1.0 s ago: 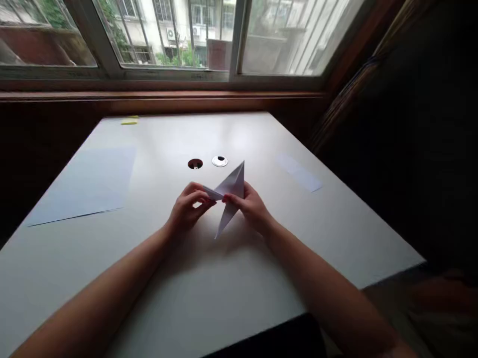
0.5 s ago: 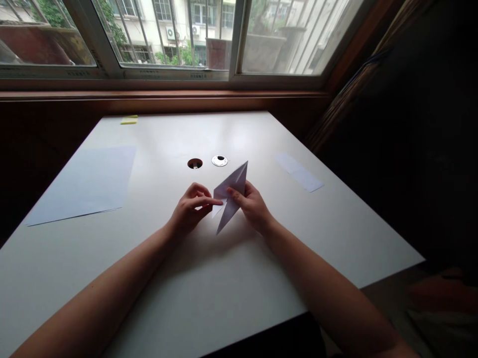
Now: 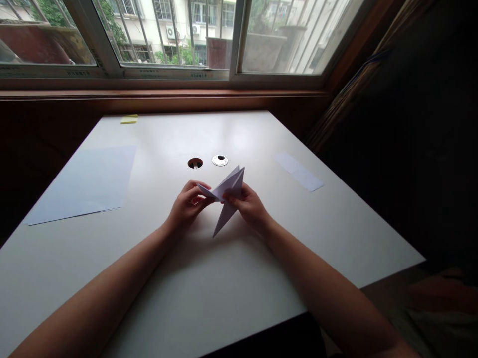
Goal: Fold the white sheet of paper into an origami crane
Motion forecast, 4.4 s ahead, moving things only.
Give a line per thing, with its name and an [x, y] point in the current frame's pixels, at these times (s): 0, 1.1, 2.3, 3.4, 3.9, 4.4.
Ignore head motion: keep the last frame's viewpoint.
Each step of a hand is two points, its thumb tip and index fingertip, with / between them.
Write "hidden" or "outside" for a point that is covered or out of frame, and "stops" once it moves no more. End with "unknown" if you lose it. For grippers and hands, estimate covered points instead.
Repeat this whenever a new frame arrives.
left hand: [214, 200]/[215, 197] [212, 197]/[207, 198] [210, 194]/[205, 196] [211, 199]/[205, 201] [211, 198]/[207, 199] [216, 202]/[213, 200]
right hand: [226, 197]/[226, 191] [222, 203]/[224, 190] [222, 203]/[227, 182] [232, 190]/[237, 176] [226, 197]/[236, 176] [223, 201]/[232, 178]

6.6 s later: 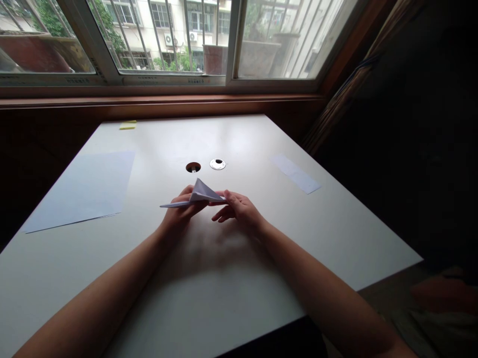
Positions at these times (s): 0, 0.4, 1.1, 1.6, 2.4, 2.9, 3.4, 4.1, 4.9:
partly folded white paper crane: [202, 195] [217, 205] [223, 211] [217, 201] [213, 204] [221, 209] [224, 207] [218, 206] [212, 208]
left hand: [207, 200]/[207, 200] [213, 209]/[214, 210] [213, 213]/[210, 187] [193, 190]/[189, 181] [190, 193]/[199, 181] [204, 200]/[208, 196] [210, 208]/[211, 192] [207, 199]/[205, 190] [205, 200]/[205, 189]
right hand: [225, 191]/[211, 195] [226, 200]/[227, 178] [225, 197]/[228, 197] [228, 195]/[234, 194] [225, 196]/[224, 191] [226, 194]/[225, 190] [231, 191]/[229, 186] [227, 194]/[227, 189] [222, 202]/[224, 204]

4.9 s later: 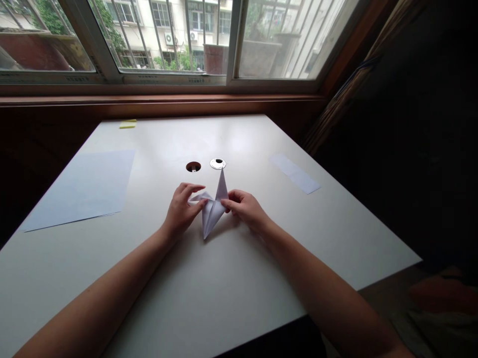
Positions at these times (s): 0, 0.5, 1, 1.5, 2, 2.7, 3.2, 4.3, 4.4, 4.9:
left hand: [206, 199]/[205, 189] [210, 217]/[222, 220] [214, 220]/[220, 215] [215, 219]/[223, 214] [212, 219]/[224, 211] [212, 220]/[222, 215] [210, 221]/[218, 216] [212, 219]/[221, 214] [212, 218]/[220, 214] [210, 218]/[217, 216]
right hand: [222, 201]/[224, 204] [224, 208]/[224, 203] [227, 208]/[227, 210] [225, 206]/[229, 208] [224, 204]/[224, 206] [223, 209]/[222, 208] [224, 217]/[221, 218] [227, 210]/[219, 213] [228, 211]/[219, 213] [229, 210]/[225, 212]

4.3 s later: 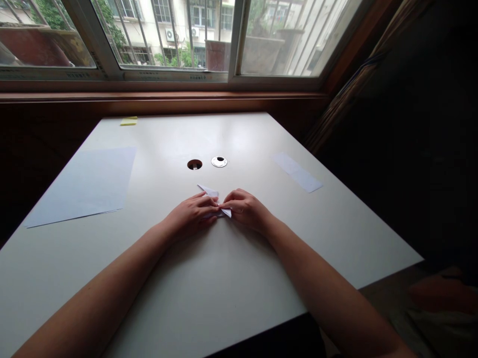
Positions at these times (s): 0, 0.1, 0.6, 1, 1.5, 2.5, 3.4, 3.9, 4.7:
partly folded white paper crane: [218, 205] [218, 205] [218, 205] [219, 206] [220, 206] [214, 205] [210, 203] [215, 196] [225, 182]
left hand: [214, 217]/[223, 212] [214, 216]/[222, 212] [211, 215]/[219, 213] [211, 215]/[220, 210] [211, 215]/[224, 209] [213, 214]/[218, 201] [201, 196]/[200, 181] [198, 193]/[197, 180] [206, 201]/[204, 179]
right hand: [228, 208]/[220, 211] [229, 209]/[220, 211] [231, 208]/[227, 210] [230, 212]/[221, 213] [230, 216]/[221, 214] [220, 219]/[217, 210] [221, 215]/[219, 205] [232, 202]/[227, 202] [230, 197]/[229, 192]

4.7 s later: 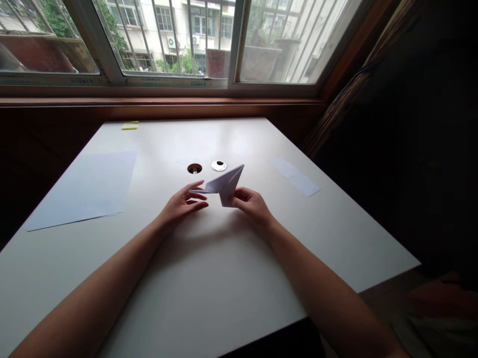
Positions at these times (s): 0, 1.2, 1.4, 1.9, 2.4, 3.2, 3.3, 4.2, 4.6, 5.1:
partly folded white paper crane: [225, 186] [218, 188] [219, 188] [218, 188] [219, 189] [219, 192] [219, 192] [219, 193] [218, 194] [217, 198]
left hand: [206, 204]/[204, 183] [200, 190]/[200, 185] [200, 191]/[196, 190] [199, 191]/[191, 193] [205, 195]/[200, 193] [206, 200]/[209, 193] [207, 203]/[210, 195] [209, 202]/[212, 201] [211, 202]/[211, 199] [205, 207]/[212, 202]
right hand: [230, 200]/[228, 196] [224, 202]/[232, 188] [224, 202]/[232, 187] [224, 203]/[229, 188] [224, 201]/[226, 187] [229, 199]/[226, 195] [229, 200]/[225, 197] [230, 203]/[222, 199] stops

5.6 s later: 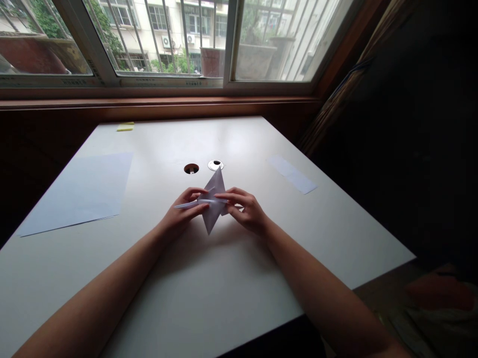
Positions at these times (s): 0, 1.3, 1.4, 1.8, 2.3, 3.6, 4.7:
partly folded white paper crane: [213, 201] [216, 195] [216, 195] [216, 195] [212, 190] [209, 189] [211, 211]
left hand: [208, 205]/[207, 195] [207, 209]/[207, 202] [207, 209]/[207, 202] [210, 211]/[208, 203] [206, 202]/[200, 184] [202, 202]/[200, 198] [201, 207]/[203, 203]
right hand: [229, 206]/[216, 197] [223, 203]/[225, 181] [227, 198]/[222, 196] [227, 195]/[229, 178] [220, 204]/[221, 184] [224, 197]/[225, 195] [229, 197]/[228, 193]

